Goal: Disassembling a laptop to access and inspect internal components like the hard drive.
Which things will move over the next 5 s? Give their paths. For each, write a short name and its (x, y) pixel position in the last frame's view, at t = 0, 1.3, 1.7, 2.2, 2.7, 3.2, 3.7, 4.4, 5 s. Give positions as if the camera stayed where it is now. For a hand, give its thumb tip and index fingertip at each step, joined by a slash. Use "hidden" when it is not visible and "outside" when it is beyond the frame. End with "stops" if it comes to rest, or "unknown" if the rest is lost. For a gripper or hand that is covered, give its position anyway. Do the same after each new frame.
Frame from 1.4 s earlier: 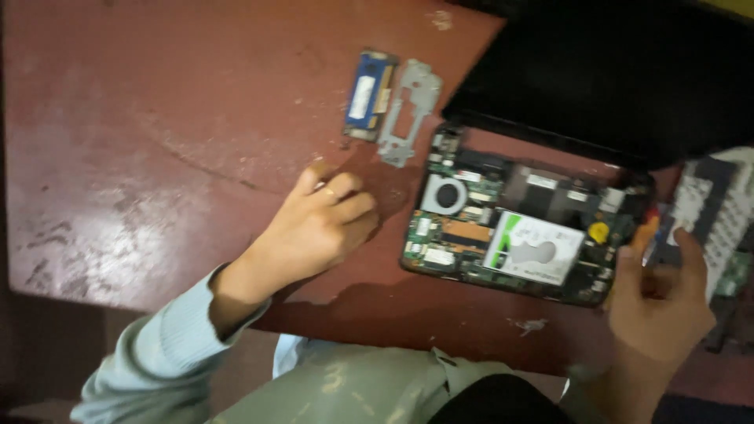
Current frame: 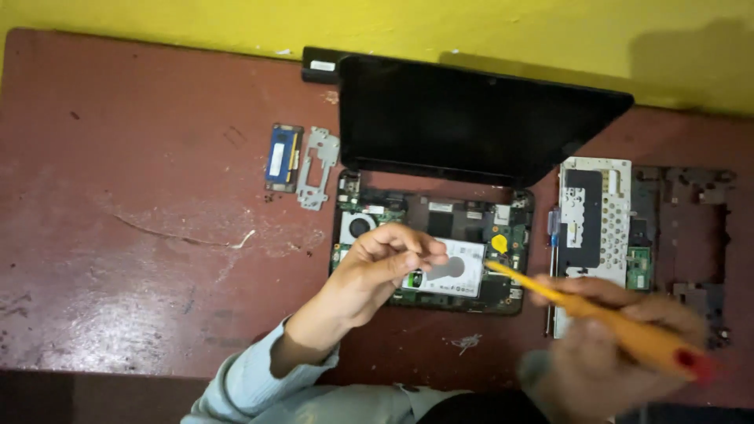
silver hard drive with white and green label: (448, 269) (448, 269) (448, 269) (449, 270) (456, 271) (384, 229) (384, 231) (381, 264) (386, 266)
orange screwdriver with red cap: (595, 317) (518, 331) (507, 321) (595, 272) (620, 272) (550, 300) (544, 288) (544, 282) (532, 283)
tiny screw: (422, 257) (409, 264) (405, 247) hidden hidden hidden (428, 230) (428, 244) (420, 244)
left hand: (417, 256)/(417, 253) (406, 266)/(409, 260) (408, 252)/(411, 246) (443, 285)/(442, 232) (451, 277)/(441, 262) (363, 214)/(374, 222) (371, 215)/(382, 203) (381, 241)/(396, 243) (390, 250)/(401, 247)
right hand: (577, 313)/(614, 306) (520, 329)/(553, 326) (494, 325)/(524, 316) (600, 274)/(626, 272) (638, 277)/(677, 261) (572, 298)/(635, 328) (558, 290)/(626, 306) (550, 283)/(612, 280) (546, 286)/(602, 283)

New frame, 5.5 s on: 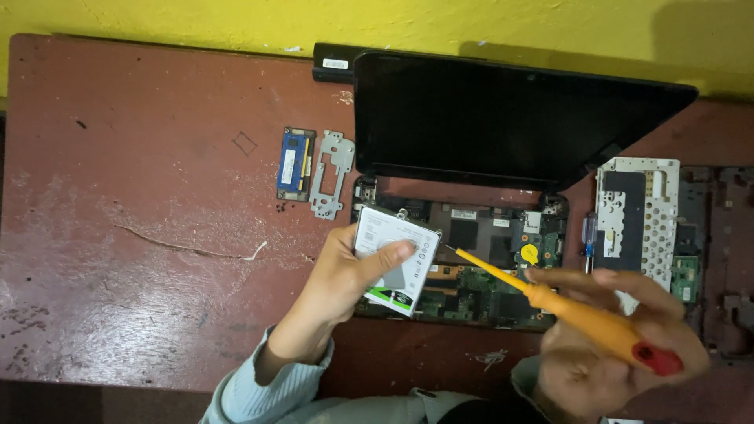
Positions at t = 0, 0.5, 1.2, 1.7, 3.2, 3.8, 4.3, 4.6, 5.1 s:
silver hard drive with white and green label: (395, 264) (387, 263) (386, 264) (380, 259) (388, 267) (387, 266) (389, 267) (384, 266) (379, 266)
orange screwdriver with red cap: (558, 306) (549, 283) (544, 285) (538, 274) (547, 283) (541, 285) (541, 289) (537, 287) (528, 286)
left hand: (407, 252)/(414, 244) (399, 249)/(405, 241) (397, 252)/(403, 243) (394, 250)/(399, 241) (400, 256)/(407, 247) (399, 254)/(405, 245) stops
right hand: (609, 352)/(643, 325) (610, 310)/(625, 286) (615, 313)/(603, 281) (599, 304)/(645, 269) (597, 304)/(625, 291) (615, 316)/(607, 292) (601, 310)/(607, 292) (555, 316)/(603, 296) (547, 324)/(577, 291)

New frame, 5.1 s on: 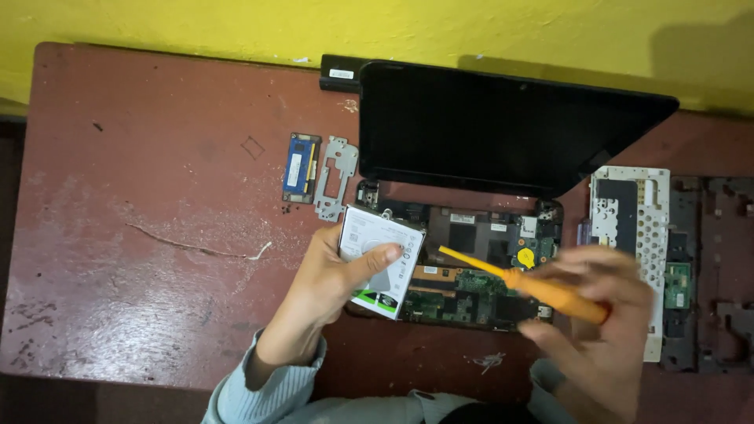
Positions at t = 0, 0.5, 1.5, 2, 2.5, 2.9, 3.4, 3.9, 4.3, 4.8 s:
silver hard drive with white and green label: (381, 264) (387, 271) (421, 251) (438, 253) stops
orange screwdriver with red cap: (523, 283) (530, 294) (662, 264) (581, 281) (563, 277) (571, 277) (584, 283) (610, 301) (608, 384) (591, 380)
tiny screw: hidden hidden hidden hidden hidden hidden hidden (426, 288) (464, 317) (456, 316)
left hand: (397, 257)/(402, 243) (400, 263)/(405, 249) (418, 241)/(405, 230) (422, 247)/(412, 221) (287, 276)/(287, 263) (311, 262)/(318, 255) (326, 262)/(322, 255) (415, 289)/(418, 283) (457, 317)/(458, 311) (451, 316)/(451, 307)
right hand: (541, 319)/(569, 287) (537, 317)/(573, 290) (675, 269)/(736, 270) (572, 253)/(579, 227) (583, 258)/(585, 232) (565, 265)/(591, 239) (585, 276)/(601, 265) (610, 303)/(626, 280) (606, 384)/(630, 370) (586, 385)/(614, 373)

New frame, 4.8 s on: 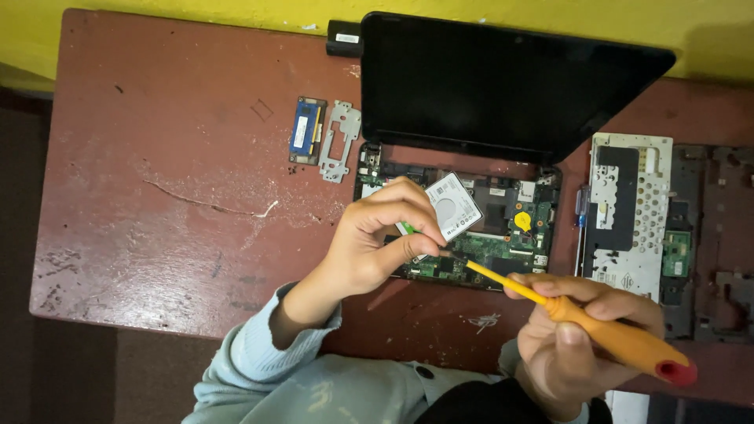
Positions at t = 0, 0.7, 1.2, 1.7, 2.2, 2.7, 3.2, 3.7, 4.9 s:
silver hard drive with white and green label: (441, 211) (441, 211) (432, 217) (444, 202) (385, 180) (374, 174) (352, 162) (347, 161) (342, 155)
orange screwdriver with red cap: (573, 314) (548, 305) (596, 257) (620, 254) (512, 277) (505, 268) (493, 245) (488, 238) (476, 235)
tiny screw: (445, 250) (437, 233) (424, 232) (410, 232) (394, 231) (391, 228) (381, 216) (384, 219) hidden
left hand: (440, 249)/(441, 243) (433, 253)/(435, 213) (425, 235)/(396, 197) (420, 202)/(421, 202) (376, 220)/(393, 162) (378, 218)/(370, 144) (361, 203)/(346, 136) (358, 202)/(342, 143) (358, 197)/(336, 139)
right hand: (567, 317)/(595, 308) (542, 312)/(570, 303) (590, 255)/(650, 249) (632, 262)/(710, 262) (522, 282)/(591, 293) (515, 277)/(578, 273) (555, 274)/(579, 242) (544, 256)/(553, 222) (518, 256)/(533, 227)

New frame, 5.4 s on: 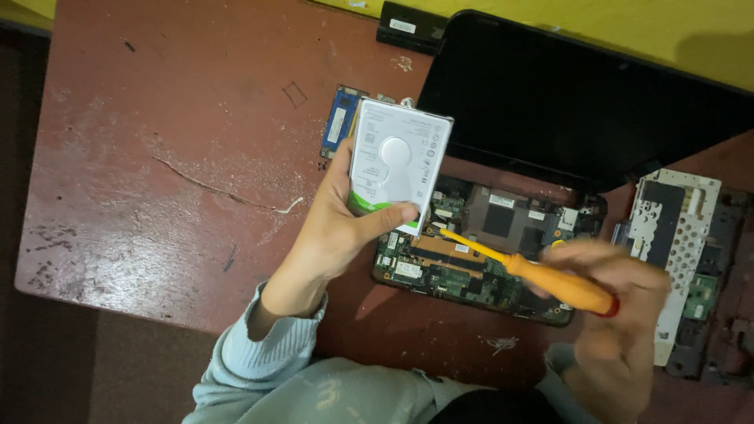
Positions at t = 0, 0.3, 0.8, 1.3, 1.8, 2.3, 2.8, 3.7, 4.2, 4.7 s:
silver hard drive with white and green label: (398, 166) (415, 180) (408, 172) (413, 178) (430, 188) (474, 231) (462, 232) stops
orange screwdriver with red cap: (528, 270) (542, 277) (531, 279) (534, 279) (540, 272) (613, 301) (587, 281) (615, 271) (608, 275) (667, 275)
left hand: (412, 215)/(389, 149) (423, 224)/(403, 152) (421, 219)/(401, 149) (424, 222)/(405, 155) (444, 234)/(422, 166) (468, 235)/(470, 203) (411, 232)/(410, 203) (338, 217)/(341, 207) (355, 217)/(346, 228) (449, 193)/(454, 192)
right hand: (575, 300)/(595, 275) (606, 291)/(602, 273) (584, 312)/(590, 276) (551, 292)/(562, 293) (574, 279)/(579, 277) (625, 272)/(656, 250) (591, 264)/(609, 236) (600, 259)/(637, 247) (588, 266)/(627, 258) (682, 272)/(673, 265)

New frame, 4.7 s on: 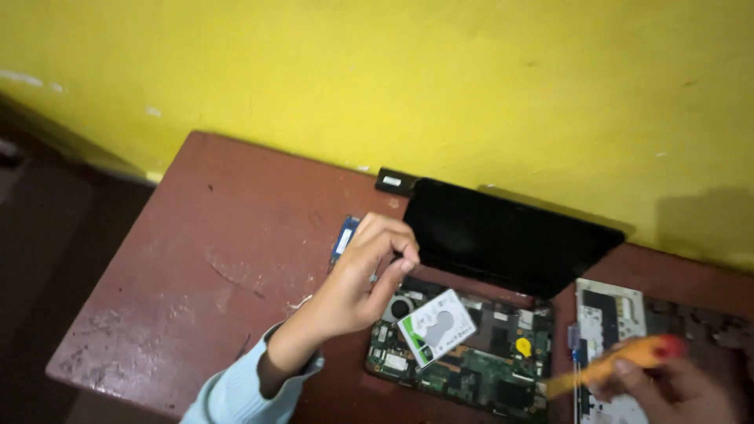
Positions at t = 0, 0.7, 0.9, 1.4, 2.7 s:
orange screwdriver with red cap: (607, 366) (579, 357) (575, 354) (566, 354) (602, 310)
tiny screw: (416, 265) (453, 290) (449, 289) (449, 289) (478, 280)
left hand: (405, 262)/(411, 267) (447, 286)/(449, 280) (444, 286)/(443, 280) (447, 286)/(447, 280) (440, 312)/(439, 306)
right hand: (614, 361)/(611, 358) (602, 367)/(623, 365) (595, 365)/(618, 360) (587, 372)/(616, 363) (627, 313)/(656, 298)

